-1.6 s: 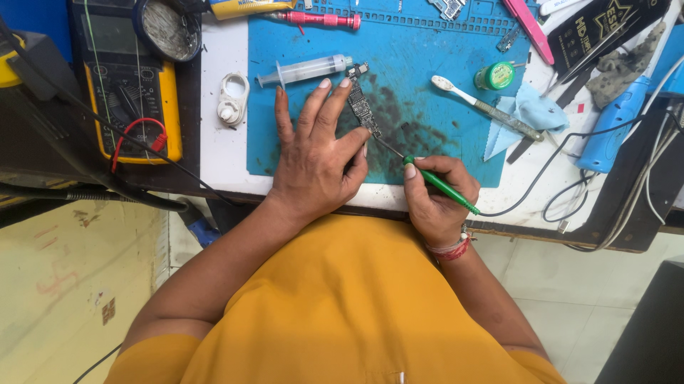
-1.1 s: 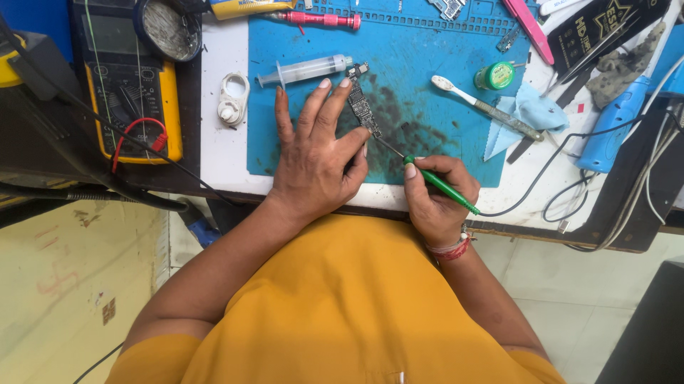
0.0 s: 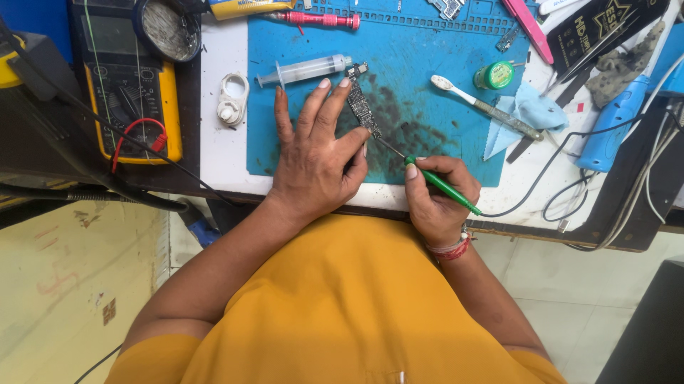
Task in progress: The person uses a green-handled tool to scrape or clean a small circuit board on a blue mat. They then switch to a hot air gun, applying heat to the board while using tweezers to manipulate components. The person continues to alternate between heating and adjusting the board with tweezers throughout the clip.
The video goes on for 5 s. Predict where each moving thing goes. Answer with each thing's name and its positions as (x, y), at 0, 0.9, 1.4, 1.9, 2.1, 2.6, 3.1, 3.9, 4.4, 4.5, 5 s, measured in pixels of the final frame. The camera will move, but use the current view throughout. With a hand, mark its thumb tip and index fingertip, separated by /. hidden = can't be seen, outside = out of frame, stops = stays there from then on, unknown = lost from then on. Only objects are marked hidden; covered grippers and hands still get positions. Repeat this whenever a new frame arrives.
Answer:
left hand: (364, 151)/(363, 138) (364, 151)/(363, 139) (363, 151)/(363, 138) (364, 151)/(363, 139) (364, 150)/(364, 138) (364, 151)/(364, 138) (363, 154)/(364, 139) (363, 154)/(362, 134) (364, 153)/(362, 137) (364, 154)/(363, 138) (366, 153)/(357, 126)

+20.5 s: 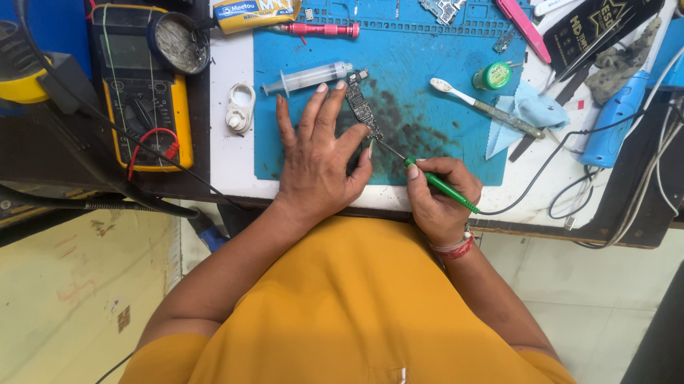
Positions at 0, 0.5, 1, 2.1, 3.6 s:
green-handled soldering iron: (431, 177) (431, 177) (431, 177) (431, 176) (456, 183)
right hand: (414, 165)/(423, 164) (416, 165)/(424, 163) (415, 164)/(423, 162) (415, 164)/(423, 161) (441, 167)/(449, 163)

